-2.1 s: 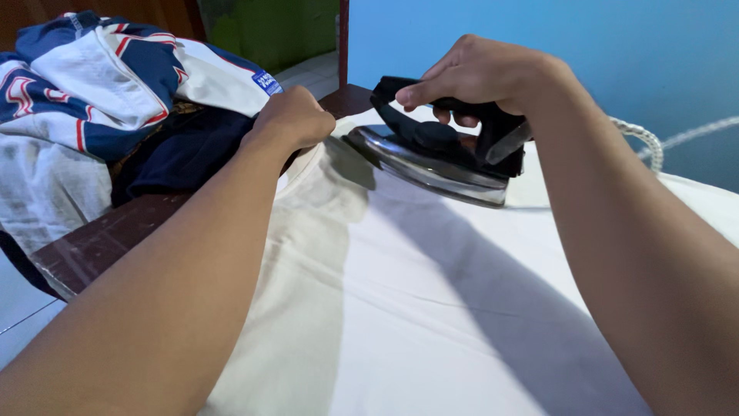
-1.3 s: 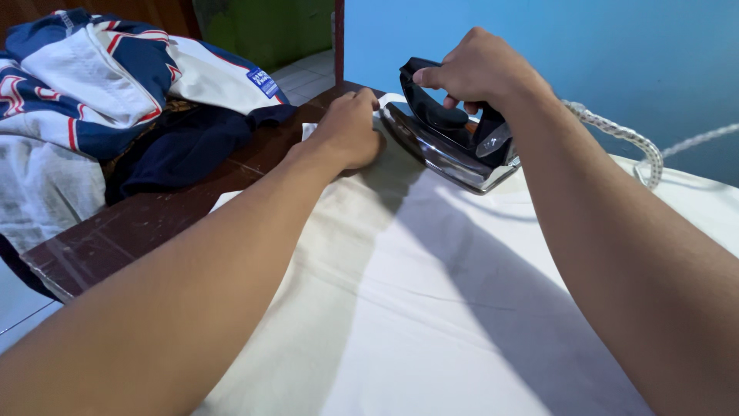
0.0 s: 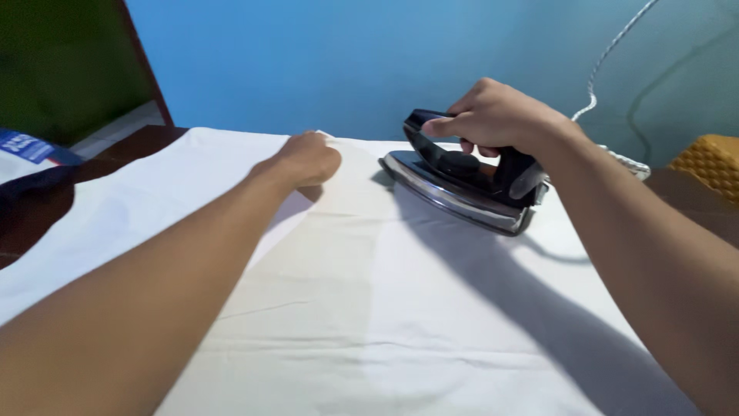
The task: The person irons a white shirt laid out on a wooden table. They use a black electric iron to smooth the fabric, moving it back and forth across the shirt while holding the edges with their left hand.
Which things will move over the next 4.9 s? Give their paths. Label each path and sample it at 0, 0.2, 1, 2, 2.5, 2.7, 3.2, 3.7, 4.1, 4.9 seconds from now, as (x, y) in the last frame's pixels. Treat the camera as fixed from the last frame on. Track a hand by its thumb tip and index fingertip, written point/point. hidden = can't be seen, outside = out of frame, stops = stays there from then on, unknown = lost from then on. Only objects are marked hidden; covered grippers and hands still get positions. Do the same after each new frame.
black electric iron: (464, 178) (462, 180) (473, 171) (557, 171) (475, 168) (511, 175) (624, 183) (663, 182) (587, 168) (514, 178)
left hand: (319, 161)/(315, 167) (338, 167)/(331, 144) (369, 162)/(344, 137) (349, 163)/(320, 143) (363, 165)/(346, 142) (365, 167)/(354, 145) (371, 161)/(361, 141) (509, 216)/(499, 186) (424, 165)/(422, 159) (369, 164)/(360, 144)
right hand: (430, 130)/(463, 149) (425, 132)/(461, 153) (440, 123)/(468, 139) (527, 123)/(560, 139) (441, 125)/(470, 140) (478, 127)/(513, 144) (599, 129)/(632, 144) (618, 123)/(656, 137) (547, 117)/(590, 135) (479, 126)/(517, 145)

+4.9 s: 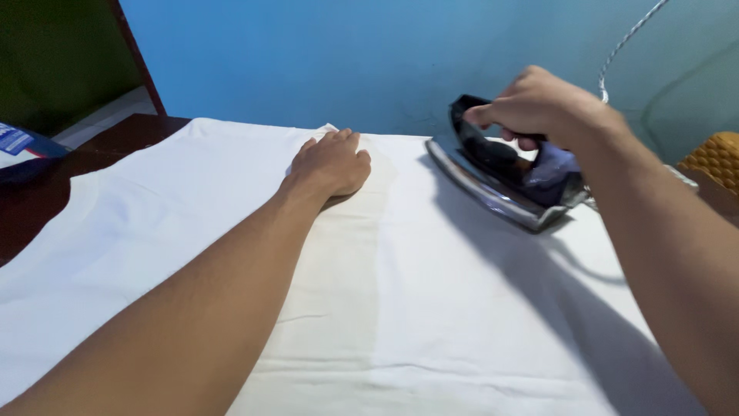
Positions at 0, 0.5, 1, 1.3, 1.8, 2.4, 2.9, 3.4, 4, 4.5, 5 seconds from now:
black electric iron: (506, 171) (600, 181) (534, 167) (474, 175) (571, 171) (594, 175) (564, 174) (600, 165) (512, 169) (567, 165) (531, 166)
left hand: (359, 154)/(352, 134) (342, 157)/(337, 159) (344, 151)/(338, 142) (359, 153)/(345, 131) (358, 153)/(344, 133) (352, 160)/(338, 140) (397, 153)/(381, 132) (399, 159)/(376, 151) (375, 161)/(381, 140) (382, 157)/(382, 135) (385, 156)/(384, 135)
right hand: (472, 118)/(509, 137) (578, 124)/(598, 140) (496, 114)/(527, 130) (439, 124)/(477, 141) (545, 120)/(570, 140) (572, 123)/(594, 141) (527, 118)/(563, 149) (560, 107)/(601, 137) (464, 128)/(526, 148) (523, 113)/(557, 124) (484, 112)/(530, 139)

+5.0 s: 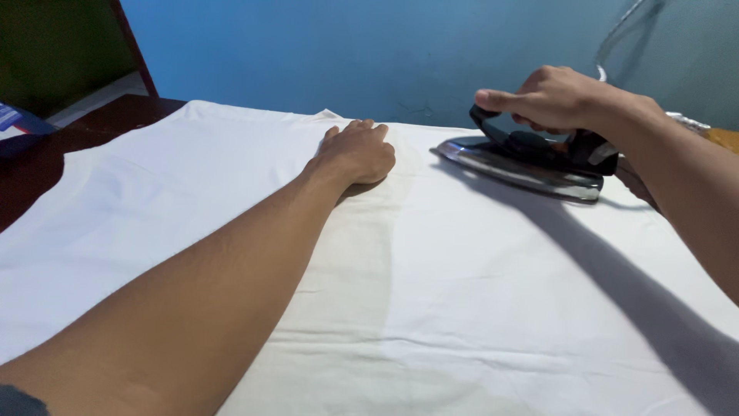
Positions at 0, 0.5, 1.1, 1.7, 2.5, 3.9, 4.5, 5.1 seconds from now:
black electric iron: (531, 157) (534, 158) (516, 153) (510, 154) (483, 160) (428, 150) (390, 149) (310, 152)
left hand: (381, 148)/(381, 127) (379, 149)/(378, 127) (388, 147)/(389, 123) (373, 153)/(367, 130) (338, 149)/(328, 129) (198, 153)/(194, 127) (173, 149)/(195, 133) (171, 161)/(177, 160)
right hand: (483, 102)/(530, 129) (491, 111)/(532, 129) (468, 96)/(514, 117) (467, 103)/(516, 130) (440, 114)/(495, 135) (375, 100)/(430, 124) (332, 89)/(387, 119) (230, 91)/(307, 118)

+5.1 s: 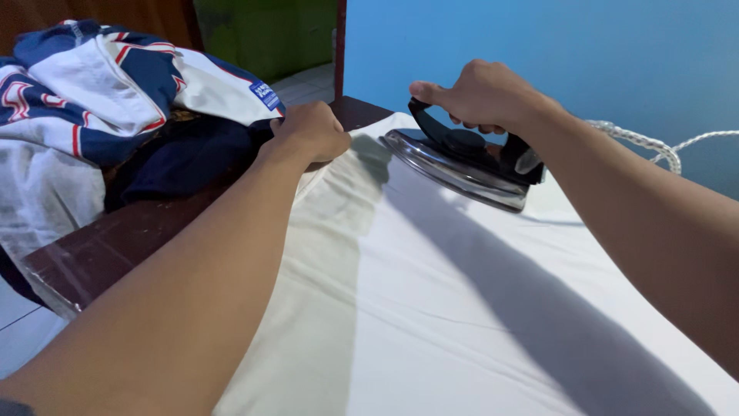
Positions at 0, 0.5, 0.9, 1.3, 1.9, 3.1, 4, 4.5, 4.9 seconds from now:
black electric iron: (464, 157) (440, 156) (424, 149) (439, 148) (419, 164) (415, 164) (422, 161) (474, 193) (447, 175)
left hand: (339, 142)/(339, 143) (325, 139)/(314, 135) (326, 148)/(317, 147) (325, 146)/(320, 137) (308, 142)/(332, 138) (310, 135)/(327, 138) (314, 140)/(328, 131) (315, 143)/(340, 135) (319, 141)/(342, 134)
right hand: (411, 91)/(469, 126) (385, 104)/(435, 127) (372, 87)/(437, 117) (385, 87)/(451, 117) (355, 94)/(431, 126) (354, 95)/(419, 133) (366, 91)/(423, 120) (416, 139)/(473, 173) (389, 105)/(461, 133)

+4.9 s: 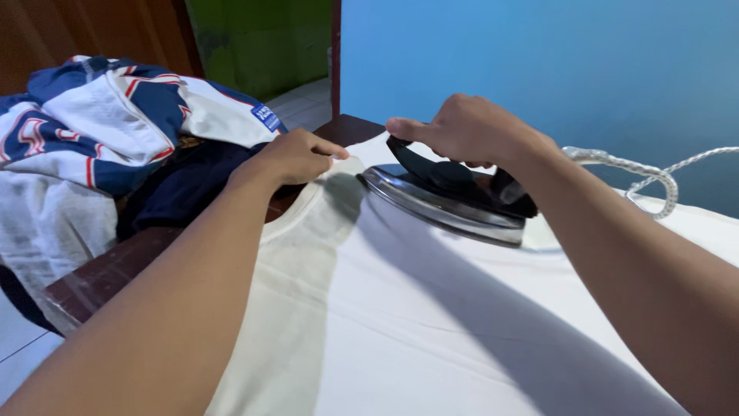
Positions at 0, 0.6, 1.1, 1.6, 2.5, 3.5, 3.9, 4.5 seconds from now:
black electric iron: (453, 194) (454, 189) (445, 174) (465, 183) (441, 182) (454, 166) (487, 200) (446, 163)
left hand: (324, 165)/(346, 156) (336, 167)/(351, 150) (360, 162)/(351, 125) (339, 166)/(357, 159) (329, 166)/(353, 150) (368, 168)/(375, 143) (362, 167)/(371, 142) (379, 170)/(361, 125)
right hand: (392, 128)/(465, 152) (398, 131)/(455, 161) (394, 117)/(455, 146) (413, 135)/(469, 157) (387, 125)/(438, 148) (404, 110)/(456, 136) (431, 138)/(481, 164) (402, 106)/(444, 120)

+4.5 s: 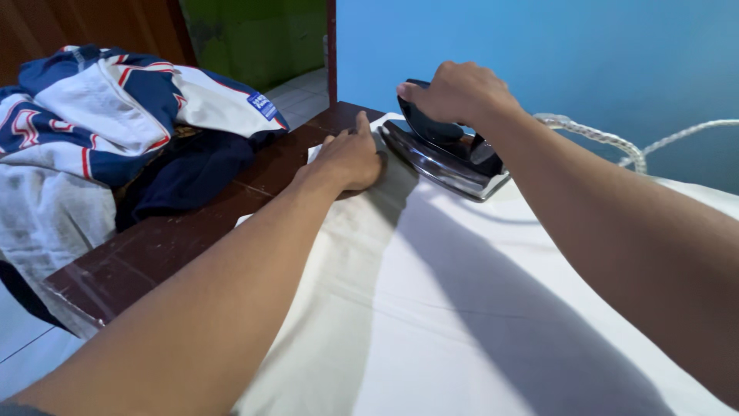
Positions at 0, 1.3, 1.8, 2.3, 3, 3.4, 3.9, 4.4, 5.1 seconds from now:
black electric iron: (446, 150) (559, 175) (605, 180) (656, 211) outside outside (652, 225) (732, 212) outside
left hand: (378, 158)/(359, 112) (457, 151)/(447, 135) (456, 154)/(447, 135) (478, 161)/(473, 135) (504, 167)/(496, 144) (495, 166)/(491, 148) (497, 162)/(502, 150) (487, 158)/(492, 147) (488, 163)/(493, 149)
right hand: (401, 92)/(444, 106) (511, 111)/(561, 136) (556, 116)/(609, 152) (600, 135)/(666, 178) (692, 142)/outside (715, 156)/outside (592, 158)/(667, 193) (699, 136)/outside (737, 149)/outside

